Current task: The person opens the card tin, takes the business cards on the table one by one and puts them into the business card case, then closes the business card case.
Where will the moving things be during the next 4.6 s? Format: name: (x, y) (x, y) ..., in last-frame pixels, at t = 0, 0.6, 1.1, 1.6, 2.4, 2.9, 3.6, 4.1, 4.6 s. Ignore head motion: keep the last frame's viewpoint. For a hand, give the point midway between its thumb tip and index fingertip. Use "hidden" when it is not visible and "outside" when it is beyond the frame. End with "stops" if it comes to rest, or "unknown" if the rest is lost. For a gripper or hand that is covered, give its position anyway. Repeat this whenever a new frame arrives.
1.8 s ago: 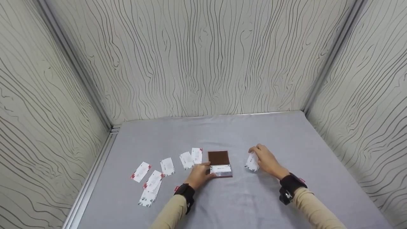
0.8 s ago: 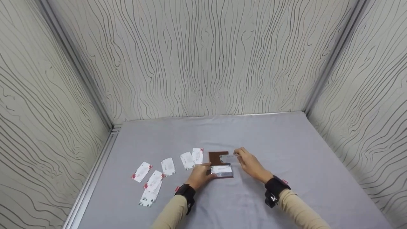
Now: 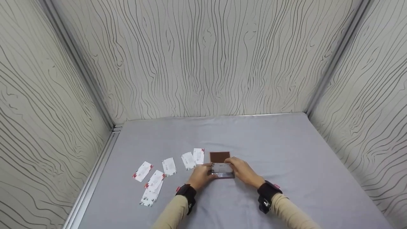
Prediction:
left hand: (221, 177) (221, 178) (220, 178) (220, 178) (221, 178) (221, 177) (212, 173) (183, 174) (162, 183)
right hand: (232, 169) (232, 170) (232, 172) (233, 174) stops

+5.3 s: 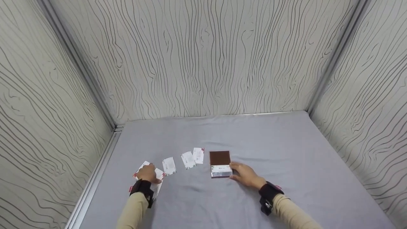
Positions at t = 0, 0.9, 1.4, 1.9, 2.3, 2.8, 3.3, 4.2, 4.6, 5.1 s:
white business card with red flower print: (158, 176) (163, 167) (183, 162) (199, 162) (210, 159) (216, 160) (221, 162) (223, 167) stops
left hand: (161, 182) (165, 166) (183, 164) (200, 161) (211, 161) (218, 162) (221, 163) (222, 170) (221, 173) (220, 174)

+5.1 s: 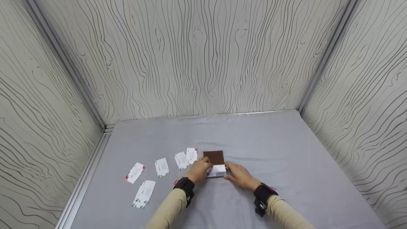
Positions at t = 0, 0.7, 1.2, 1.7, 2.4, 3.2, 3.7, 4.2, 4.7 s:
white business card with green leaf print: (162, 167) (162, 167) (162, 167) (162, 167) (162, 164) (164, 163) (166, 159) (173, 155) (182, 156)
left hand: (214, 174) (207, 170) (190, 167) (171, 170) (169, 173) (170, 172) (167, 164) (175, 159) (181, 160)

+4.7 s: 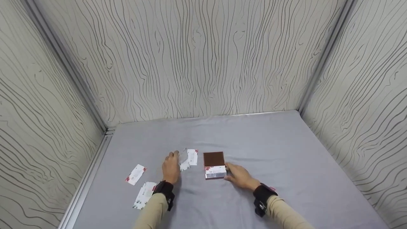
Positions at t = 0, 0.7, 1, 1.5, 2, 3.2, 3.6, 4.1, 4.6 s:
white business card with green leaf print: (182, 157) (199, 157) (208, 158) (215, 162) (216, 164) (217, 168) stops
left hand: (181, 162) (198, 161) (205, 162) (213, 166) (213, 168) (214, 172) stops

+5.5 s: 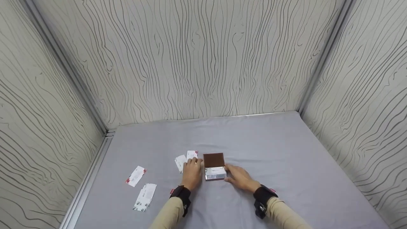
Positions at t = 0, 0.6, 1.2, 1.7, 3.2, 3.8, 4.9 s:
white business card with green leaf print: (181, 162) (181, 162) (180, 160) (181, 160) (183, 161) (184, 159) (192, 155)
left hand: (206, 169) (191, 167) (188, 168) (188, 169) (187, 170) (189, 167) (193, 163)

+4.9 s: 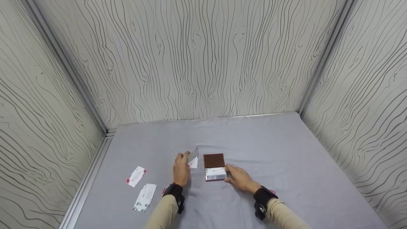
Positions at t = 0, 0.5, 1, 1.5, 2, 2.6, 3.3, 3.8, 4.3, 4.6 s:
white business card with green leaf print: (192, 156) (204, 158) (212, 161) (215, 166) (216, 167) (216, 171) stops
left hand: (193, 163) (203, 164) (210, 167) (211, 170) (213, 171) (213, 177) (213, 176) (212, 171) (202, 168) (197, 169)

